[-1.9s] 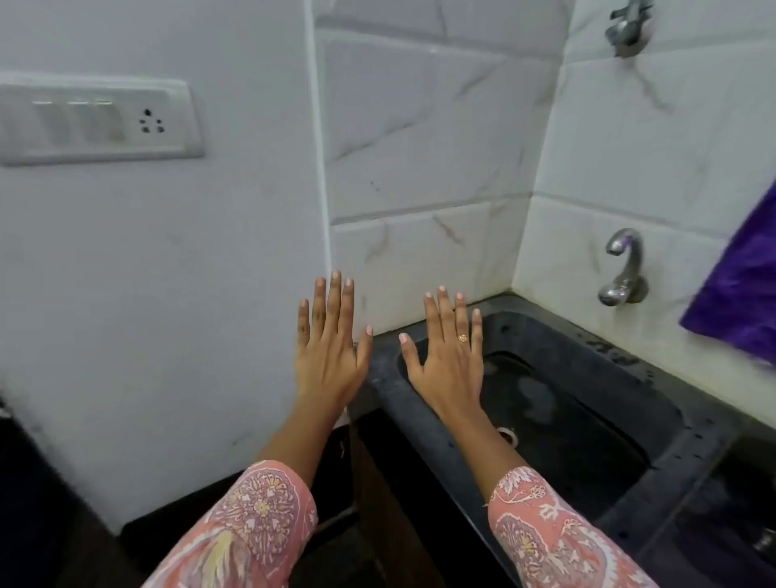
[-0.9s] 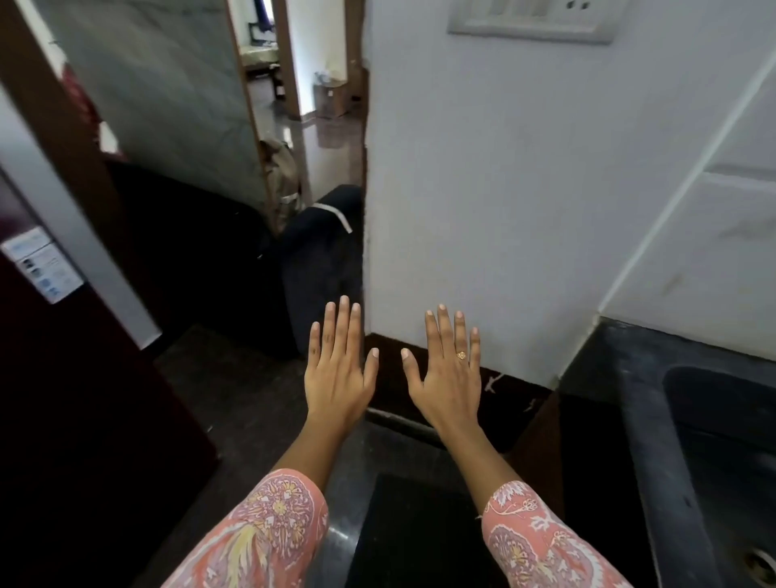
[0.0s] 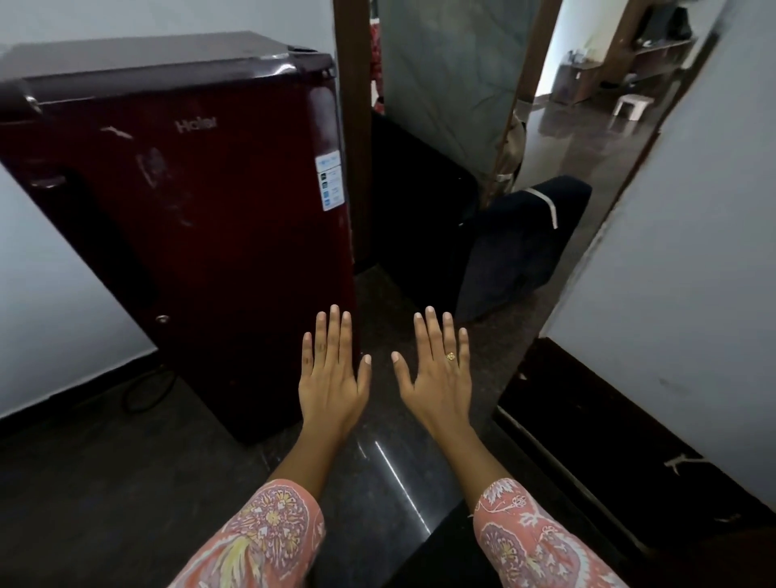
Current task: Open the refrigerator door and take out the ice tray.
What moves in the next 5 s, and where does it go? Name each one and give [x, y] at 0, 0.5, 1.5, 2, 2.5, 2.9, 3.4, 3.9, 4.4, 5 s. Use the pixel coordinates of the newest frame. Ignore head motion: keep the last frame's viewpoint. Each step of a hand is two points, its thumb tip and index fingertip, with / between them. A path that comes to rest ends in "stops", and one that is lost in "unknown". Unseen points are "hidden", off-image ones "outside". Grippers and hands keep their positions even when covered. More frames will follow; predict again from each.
maroon refrigerator door: [224, 230] [224, 230] [224, 230] [234, 205] [240, 209] [249, 221] [262, 241] [306, 264] [355, 269] [381, 261]
left hand: [366, 353]/[340, 313] [219, 316]/[187, 284] [42, 235]/[20, 221] [50, 205]/[47, 202] [57, 204]/[66, 205] [79, 235]/[61, 224] [136, 309]/[124, 281] [256, 353]/[252, 339] [369, 347]/[355, 333] [394, 342]/[366, 281]
right hand: [400, 352]/[426, 314] [242, 310]/[266, 273] [68, 249]/[98, 217] [65, 239]/[104, 225] [69, 244]/[114, 228] [84, 264]/[120, 246] [167, 305]/[180, 294] [310, 313]/[317, 293] [406, 325]/[438, 293] [430, 345]/[476, 297]

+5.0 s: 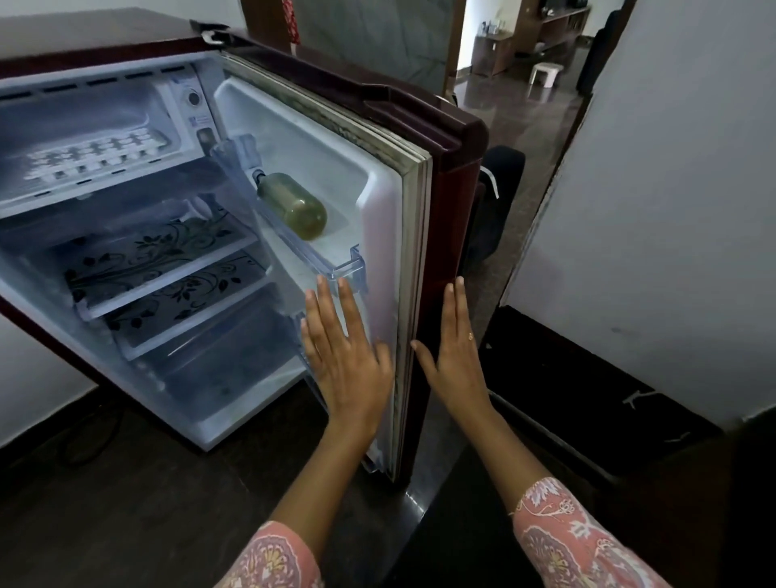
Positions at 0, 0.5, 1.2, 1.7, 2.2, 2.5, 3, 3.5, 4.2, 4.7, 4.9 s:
white ice cube tray: [95, 156] [95, 156] [95, 156] [95, 156] [95, 156] [95, 156] [95, 156] [95, 150] [88, 160] [101, 210] [108, 238]
left hand: [374, 342]/[334, 281] [380, 320]/[369, 257] [364, 334]/[335, 281] [236, 347]/[194, 310] [140, 307]/[104, 281] [107, 266]/[67, 238] [82, 198]/[37, 171] [64, 165]/[10, 164] [44, 177]/outside [58, 239]/[10, 239] [59, 269]/[11, 262]
right hand: [411, 338]/[452, 281] [431, 319]/[472, 270] [409, 330]/[422, 281] [268, 338]/[261, 296] [171, 295]/[171, 259] [131, 247]/[127, 214] [118, 174]/[119, 148] [145, 137]/[148, 118] [156, 149]/[157, 134] [177, 195]/[172, 179] [188, 223]/[189, 205]

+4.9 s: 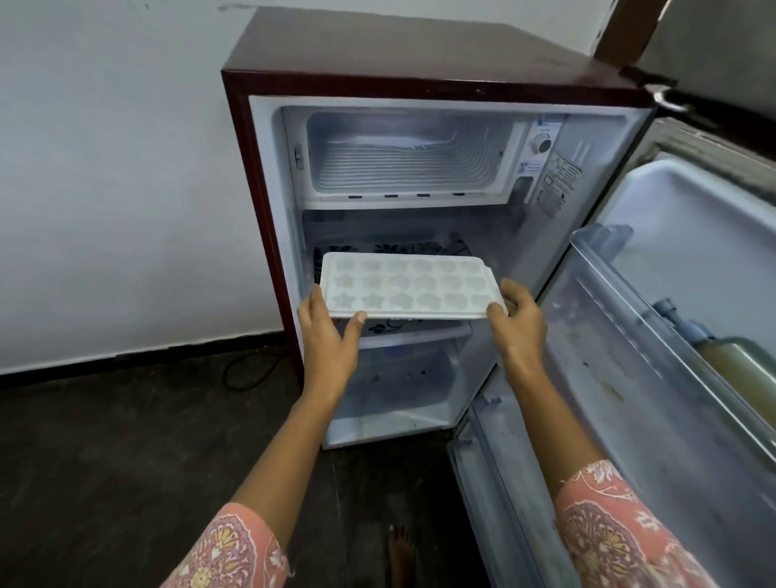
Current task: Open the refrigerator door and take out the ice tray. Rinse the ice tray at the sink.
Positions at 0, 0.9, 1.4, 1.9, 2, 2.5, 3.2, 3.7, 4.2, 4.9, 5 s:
white ice cube tray: [410, 286] [491, 469] outside outside outside hidden hidden hidden hidden hidden hidden
left hand: [361, 310]/[323, 279] [431, 498]/[393, 410] outside outside outside unknown
right hand: [496, 305]/[501, 280] [611, 530]/[609, 492] outside outside unknown

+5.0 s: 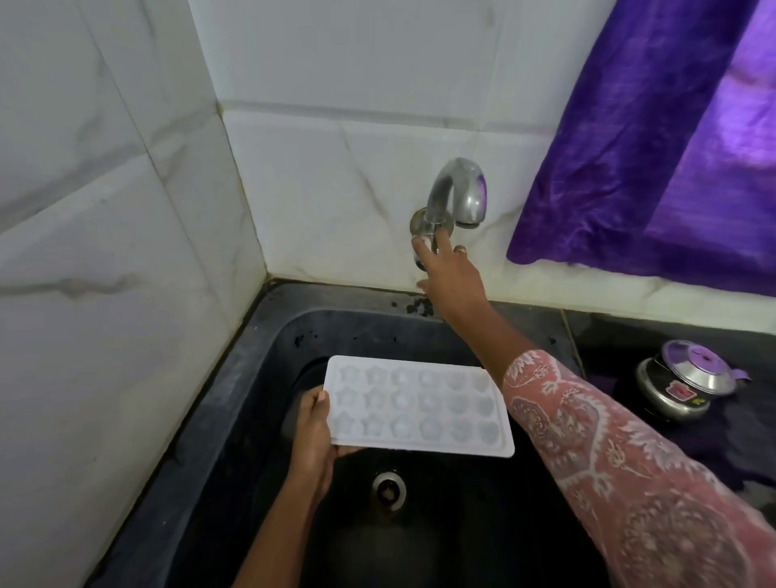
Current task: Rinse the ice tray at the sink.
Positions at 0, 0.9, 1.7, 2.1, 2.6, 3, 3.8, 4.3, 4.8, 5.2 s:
white ice cube tray: [417, 406] [428, 400] [423, 382] [446, 380] [410, 384] [421, 393] [410, 374] [393, 383] [391, 410] [390, 406]
left hand: [326, 391]/[337, 385] [343, 388]/[353, 383] [343, 382]/[353, 375] [361, 381]/[371, 372] [340, 395]/[356, 395] [366, 394]/[380, 388] [361, 381]/[380, 381] [338, 397]/[354, 393] [333, 419]/[340, 413] [333, 434]/[316, 393]
right hand: [426, 281]/[419, 237] [433, 350]/[434, 323] [400, 407]/[399, 362] [364, 408]/[368, 361] [480, 385]/[461, 369] [460, 327]/[458, 314] [378, 385]/[380, 346] [433, 313]/[449, 320] [458, 378]/[448, 371] [473, 413]/[452, 389]

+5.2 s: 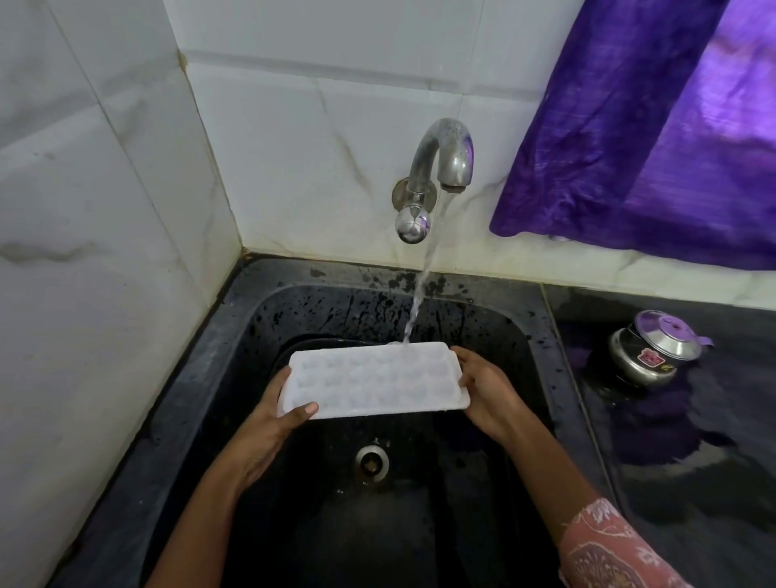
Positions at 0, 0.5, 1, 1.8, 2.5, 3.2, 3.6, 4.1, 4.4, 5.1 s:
white ice cube tray: [373, 379] [432, 378] [476, 354] [368, 330] [342, 349] [364, 359] [376, 357] [387, 362] [392, 366] [399, 364]
left hand: [316, 409]/[297, 369] [382, 406]/[359, 351] [427, 375]/[409, 326] [318, 350]/[300, 311] [261, 343]/[279, 339] [272, 347]/[287, 342] [283, 342]/[302, 338] [303, 347]/[318, 342] [301, 348]/[331, 349] [305, 337]/[316, 319]
right hand: [456, 384]/[435, 361] [509, 379]/[489, 362] [555, 357]/[537, 339] [445, 325]/[433, 309] [430, 321]/[426, 308] [408, 220]/[417, 206] [449, 308]/[453, 300] [473, 336]/[462, 329] [483, 337]/[473, 329] [466, 351]/[472, 320]

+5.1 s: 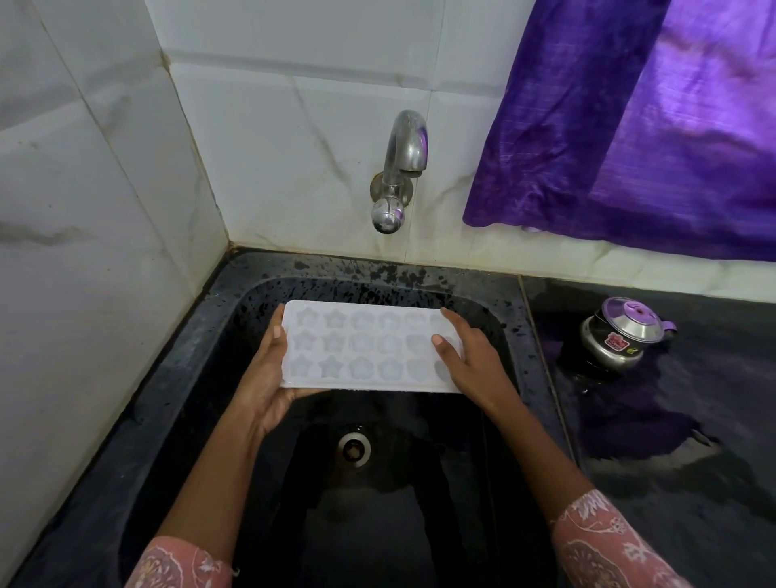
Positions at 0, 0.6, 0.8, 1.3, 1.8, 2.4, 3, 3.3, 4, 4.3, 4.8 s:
right hand: [436, 334]/[444, 305] [429, 332]/[432, 317] [425, 331]/[428, 318] [428, 327]/[435, 318] [429, 325]/[429, 318] [435, 322]/[435, 318] [437, 322]/[439, 316] [413, 328]/[413, 316] [411, 327]/[414, 318] [406, 329]/[407, 317] [411, 329]/[416, 321]

